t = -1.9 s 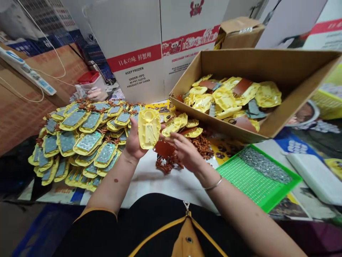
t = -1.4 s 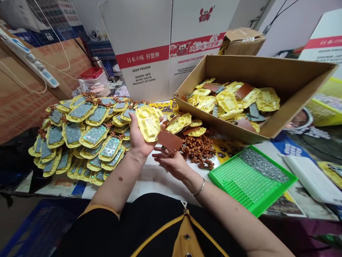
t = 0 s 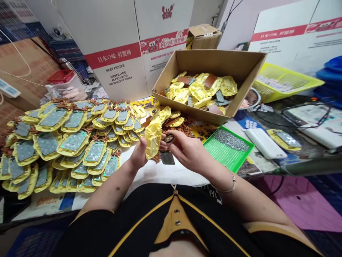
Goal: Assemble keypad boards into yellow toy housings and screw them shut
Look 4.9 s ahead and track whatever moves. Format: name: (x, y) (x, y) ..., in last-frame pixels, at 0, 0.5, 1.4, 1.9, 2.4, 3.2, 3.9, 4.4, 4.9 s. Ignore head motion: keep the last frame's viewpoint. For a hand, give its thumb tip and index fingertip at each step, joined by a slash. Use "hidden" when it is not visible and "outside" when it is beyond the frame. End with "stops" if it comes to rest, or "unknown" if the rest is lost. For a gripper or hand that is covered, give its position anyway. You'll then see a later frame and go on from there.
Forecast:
yellow toy housing: hidden hidden (161, 143) (159, 148) (155, 148) (149, 127) (163, 154) stops
grey and brown keypad board: (167, 156) (170, 158) (175, 157) (170, 159) (160, 157) (165, 138) (172, 133) (170, 136) (169, 139)
right hand: (168, 145)/(163, 134) (166, 135)/(163, 133) (167, 134)/(164, 132) (166, 136)/(164, 132) (164, 144)/(163, 137) (162, 146)/(164, 133) (168, 131)/(171, 136) (168, 133)/(171, 137) (167, 136)/(170, 139)

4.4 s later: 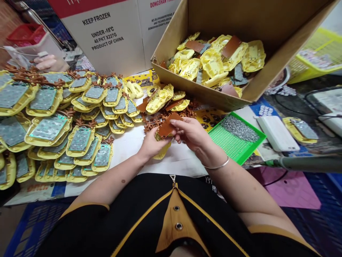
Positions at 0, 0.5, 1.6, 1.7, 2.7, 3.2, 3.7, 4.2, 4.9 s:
grey and brown keypad board: (170, 125) (169, 129) (168, 136) (168, 136) (174, 130) (177, 129) (173, 131) (175, 133) (166, 131)
left hand: (173, 138)/(167, 129) (171, 139)/(165, 129) (171, 145)/(166, 133) (169, 142)/(167, 134) (168, 141)/(167, 137) (169, 142)/(167, 138) (167, 139)/(163, 134) (166, 145)/(166, 138) (167, 140)/(168, 139)
right hand: (168, 121)/(172, 125) (167, 126)/(170, 128) (170, 133)/(172, 122) (170, 134)/(174, 126) (177, 126)/(175, 124) (178, 127)/(175, 124) (174, 133)/(171, 128) (175, 150)/(176, 127) (162, 141)/(160, 126)

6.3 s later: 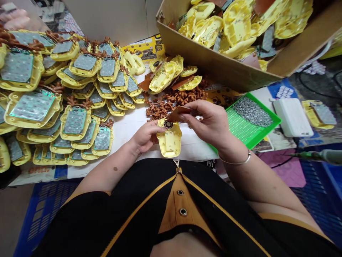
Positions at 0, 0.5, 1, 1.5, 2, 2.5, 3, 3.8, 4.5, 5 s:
yellow toy housing: (170, 139) (169, 137) (166, 135) (166, 133) (165, 132) (165, 132) (165, 132) (169, 142) (169, 142) (165, 140)
grey and brown keypad board: (179, 114) (178, 115) (173, 129) (170, 133) (168, 135) (166, 134) (167, 134) (169, 145) (169, 143) (165, 141)
left hand: (169, 131)/(171, 125) (173, 130)/(172, 125) (172, 128)/(173, 123) (172, 128)/(172, 121) (171, 126)/(170, 121) (170, 126)/(169, 119) (164, 128)/(167, 121) (173, 140)/(174, 136) (177, 144)/(172, 131) (174, 139)/(170, 131)
right hand: (181, 115)/(179, 113) (177, 116)/(176, 117) (181, 131)/(175, 133) (174, 143)/(172, 143) (170, 147)/(170, 146) (170, 144)/(168, 144) (174, 140)/(168, 140) (170, 132)/(163, 129) (170, 130)/(168, 132) (168, 133)/(166, 123)

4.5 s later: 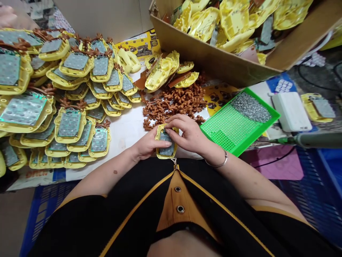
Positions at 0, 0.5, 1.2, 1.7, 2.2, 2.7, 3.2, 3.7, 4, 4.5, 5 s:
yellow toy housing: (166, 142) (162, 140) (158, 136) (158, 142) (155, 142) (153, 137) (149, 134) (150, 134) (149, 134) (156, 140) (158, 145)
grey and brown keypad board: (166, 143) (162, 141) (158, 137) (159, 144) (156, 143) (153, 138) (149, 135) (150, 135) (149, 135) (157, 142) (158, 146)
left hand: (174, 144)/(169, 131) (171, 139)/(167, 130) (166, 136)/(163, 123) (166, 143)/(163, 131) (164, 143)/(161, 133) (159, 136)/(158, 127) (154, 132)/(154, 123) (157, 134)/(153, 124) (157, 134)/(153, 124) (164, 142)/(162, 129) (167, 145)/(164, 137)
right hand: (167, 130)/(165, 132) (165, 133)/(162, 123) (160, 151)/(157, 124) (163, 140)/(160, 127) (161, 130)/(160, 131) (165, 132)/(161, 125) (156, 142)/(153, 135) (158, 141)/(155, 135) (160, 139)/(158, 131) (162, 134)/(157, 129) (166, 133)/(160, 130)

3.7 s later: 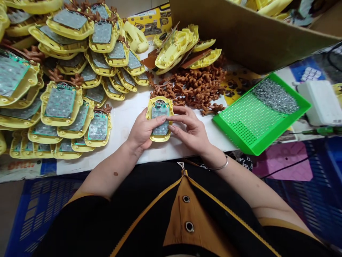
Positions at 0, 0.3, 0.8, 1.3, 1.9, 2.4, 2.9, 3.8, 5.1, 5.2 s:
yellow toy housing: (160, 119) (159, 119) (166, 127) (169, 132) (199, 139) (212, 133) (211, 130) stops
grey and brown keypad board: (160, 120) (159, 120) (168, 129) (170, 134) (198, 142) (212, 134) (211, 131) stops
electric screwdriver: (330, 131) (330, 131) (330, 131) (330, 131) (330, 131) outside outside outside outside outside
left hand: (170, 118)/(163, 107) (170, 117)/(163, 107) (177, 129)/(173, 115) (182, 132)/(176, 124) (215, 144)/(202, 130) (230, 134)/(214, 123) (229, 131)/(212, 122) (227, 132)/(214, 122) stops
right hand: (169, 128)/(166, 120) (172, 125)/(170, 114) (175, 119)/(168, 113) (180, 118)/(173, 114) unknown

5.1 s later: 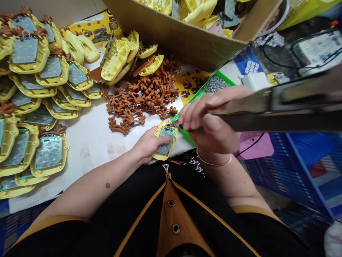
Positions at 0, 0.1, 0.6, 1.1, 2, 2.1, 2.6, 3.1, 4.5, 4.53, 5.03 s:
yellow toy housing: (165, 140) (164, 139) (164, 139) (163, 135) (162, 136) (161, 139) (179, 154) (166, 140) (158, 133) stops
grey and brown keypad board: (165, 141) (164, 141) (164, 140) (163, 137) (162, 138) (161, 140) (163, 141) (166, 141) (159, 134) stops
electric screwdriver: hidden hidden (303, 102) (287, 127) (263, 190) hidden hidden hidden hidden hidden (249, 173)
left hand: (175, 140)/(170, 131) (175, 139)/(169, 130) (175, 138)/(168, 129) (173, 135)/(165, 124) (170, 137)/(164, 126) (171, 141)/(165, 130) (175, 162)/(194, 149) (176, 143)/(172, 133) (168, 132)/(158, 122) stops

